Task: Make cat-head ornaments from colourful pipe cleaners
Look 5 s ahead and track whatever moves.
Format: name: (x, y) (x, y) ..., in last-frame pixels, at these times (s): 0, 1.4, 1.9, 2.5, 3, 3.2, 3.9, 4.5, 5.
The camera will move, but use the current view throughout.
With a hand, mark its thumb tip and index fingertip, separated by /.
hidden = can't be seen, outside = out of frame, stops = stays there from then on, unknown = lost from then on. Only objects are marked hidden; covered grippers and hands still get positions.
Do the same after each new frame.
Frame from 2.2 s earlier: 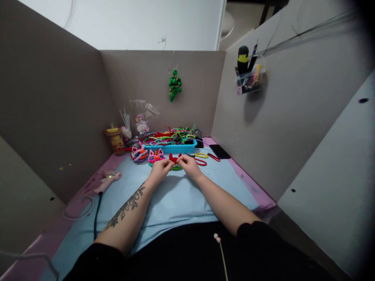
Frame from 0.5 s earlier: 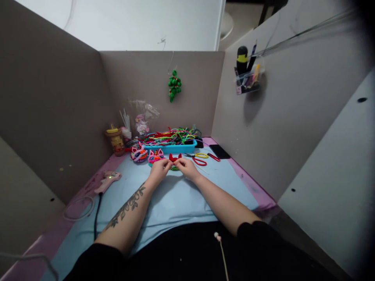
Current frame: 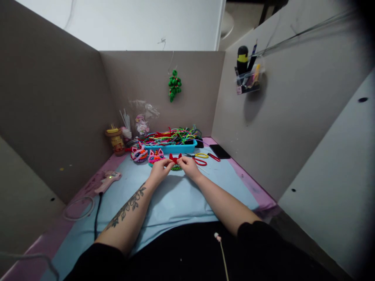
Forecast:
right hand: (177, 160)/(178, 165) (177, 161)/(177, 164) (176, 161)/(175, 164) (176, 162)/(175, 165) (176, 163)/(176, 164) (177, 162)/(177, 164) (177, 162)/(177, 165) (177, 163)/(176, 166) (184, 150)/(187, 149)

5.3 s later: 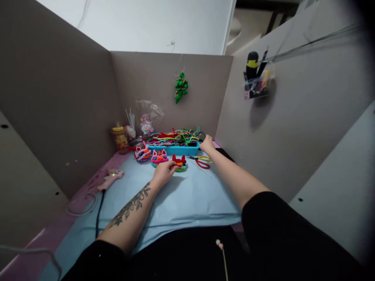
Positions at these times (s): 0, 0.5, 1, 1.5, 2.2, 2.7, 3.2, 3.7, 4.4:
light purple pipe cleaner: hidden hidden hidden hidden (204, 119) (186, 127) (177, 141) (187, 148) (193, 166)
right hand: (201, 145)/(205, 137) (201, 151)/(201, 145) (204, 148)/(205, 142) (216, 138)/(216, 138) (212, 128)/(211, 130) (186, 147)/(187, 151) (183, 160)/(183, 162) (183, 168)/(178, 164) (186, 163)/(183, 163)

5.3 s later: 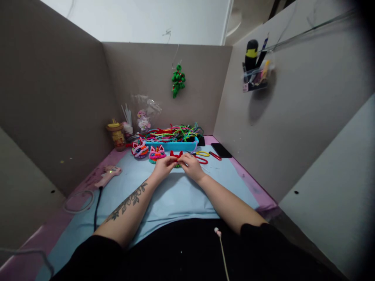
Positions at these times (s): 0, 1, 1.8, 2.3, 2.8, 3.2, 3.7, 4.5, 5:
light purple pipe cleaner: (198, 158) (205, 153) (210, 161) (213, 166) (207, 153) (204, 144) (198, 150) (185, 144) (199, 138)
left hand: (177, 164)/(178, 160) (178, 165)/(177, 162) (176, 163)/(180, 161) (173, 158)/(174, 156) (172, 156)/(172, 155) (174, 159)/(174, 157) (178, 165)/(179, 164) (176, 159)/(174, 157) (177, 162)/(177, 160)

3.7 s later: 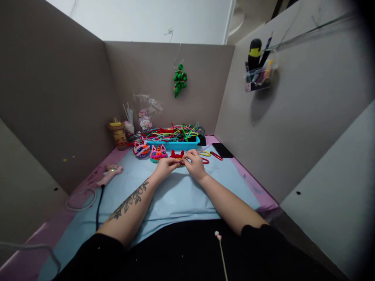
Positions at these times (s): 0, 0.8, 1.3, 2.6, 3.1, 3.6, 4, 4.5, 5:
light purple pipe cleaner: (200, 150) (187, 143) (200, 138) (181, 146) (181, 143) (184, 144) (182, 140) (195, 145) (192, 138)
left hand: (179, 165)/(181, 163) (178, 159)/(176, 156) (179, 162)/(178, 159) (179, 164)/(179, 158) (180, 162)/(181, 161) (178, 162)/(179, 160) (177, 162)/(179, 161) (176, 163)/(179, 162) (178, 162)/(179, 158)

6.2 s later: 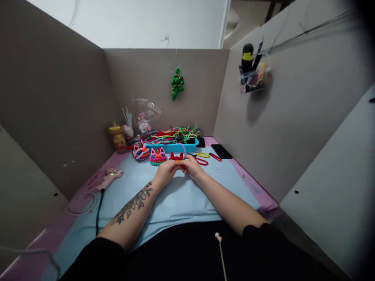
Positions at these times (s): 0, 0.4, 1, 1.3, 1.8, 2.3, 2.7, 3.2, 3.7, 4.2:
light purple pipe cleaner: (184, 148) (181, 148) (180, 159) (181, 159) (186, 170) (180, 161) (184, 160) (188, 158) (205, 161) (204, 170)
left hand: (178, 166)/(181, 166) (179, 164)/(180, 162) (177, 161)/(176, 160) (176, 162)/(177, 160) (177, 164)/(179, 160) (178, 161)/(179, 159) (176, 161)/(176, 158) (175, 161)/(175, 161) (179, 166)/(179, 166) (177, 162)/(177, 161)
right hand: (179, 161)/(182, 159) (182, 159)/(181, 159) (179, 162)/(179, 161) (179, 160)/(180, 162) (180, 159)/(181, 163) (180, 161)/(179, 161) (179, 161)/(180, 162) (179, 165)/(176, 165) (183, 159)/(180, 159) (182, 160)/(180, 161)

